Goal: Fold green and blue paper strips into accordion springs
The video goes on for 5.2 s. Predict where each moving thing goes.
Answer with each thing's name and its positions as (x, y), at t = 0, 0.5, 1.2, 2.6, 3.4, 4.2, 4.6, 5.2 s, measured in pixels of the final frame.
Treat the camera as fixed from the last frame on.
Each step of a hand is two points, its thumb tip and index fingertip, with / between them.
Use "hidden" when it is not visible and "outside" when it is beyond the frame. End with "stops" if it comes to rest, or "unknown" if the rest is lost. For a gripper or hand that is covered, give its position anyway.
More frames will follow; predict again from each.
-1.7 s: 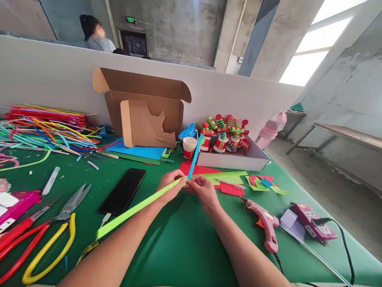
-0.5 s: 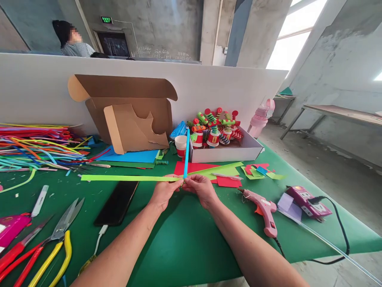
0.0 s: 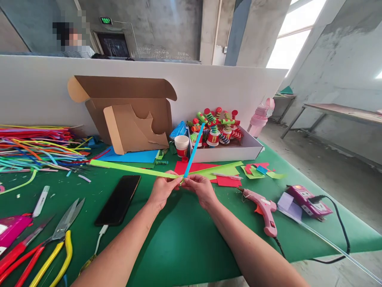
left hand: (186, 177)/(180, 180) (189, 184)/(181, 192) (178, 181)/(179, 182) (180, 180)/(185, 183) (180, 175)/(184, 173) (184, 173)/(182, 177) (185, 176)/(181, 179) (185, 178)/(180, 180)

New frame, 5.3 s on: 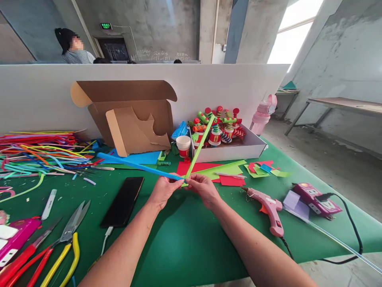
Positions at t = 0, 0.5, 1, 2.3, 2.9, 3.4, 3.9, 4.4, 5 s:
right hand: (185, 179)/(188, 181) (187, 177)/(189, 178) (186, 181)/(189, 183) (186, 178)/(188, 179) (186, 178)/(188, 178) (195, 168)/(191, 170) (209, 159)/(205, 161) (183, 181)/(187, 183) (184, 178)/(186, 180)

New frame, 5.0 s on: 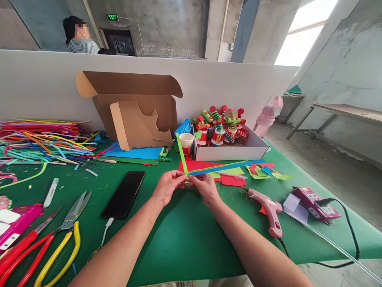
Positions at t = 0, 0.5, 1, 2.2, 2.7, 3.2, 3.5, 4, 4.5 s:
left hand: (191, 176)/(187, 177) (190, 176)/(185, 177) (193, 177)/(186, 179) (191, 176)/(186, 179) (190, 175)/(185, 179) (190, 176)/(185, 179) (190, 176)/(186, 179) (191, 178)/(188, 180) (192, 183)/(188, 183)
right hand: (186, 175)/(188, 177) (189, 175)/(190, 178) (189, 175)/(190, 178) (188, 174)/(190, 177) (188, 175)/(191, 179) (188, 173)/(188, 178) (188, 175)/(190, 178) (187, 176)/(190, 177) (200, 165)/(201, 168)

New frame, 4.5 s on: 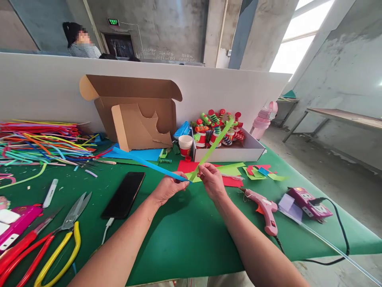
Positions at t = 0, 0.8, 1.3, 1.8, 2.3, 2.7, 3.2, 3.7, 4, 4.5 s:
joined green and blue paper strips: (189, 181) (192, 180) outside outside outside outside outside outside outside outside
left hand: (192, 183)/(188, 184) (194, 183)/(189, 184) outside outside outside outside outside outside outside outside
right hand: (200, 165)/(200, 169) (189, 182)/(193, 183) outside outside outside outside outside outside outside outside

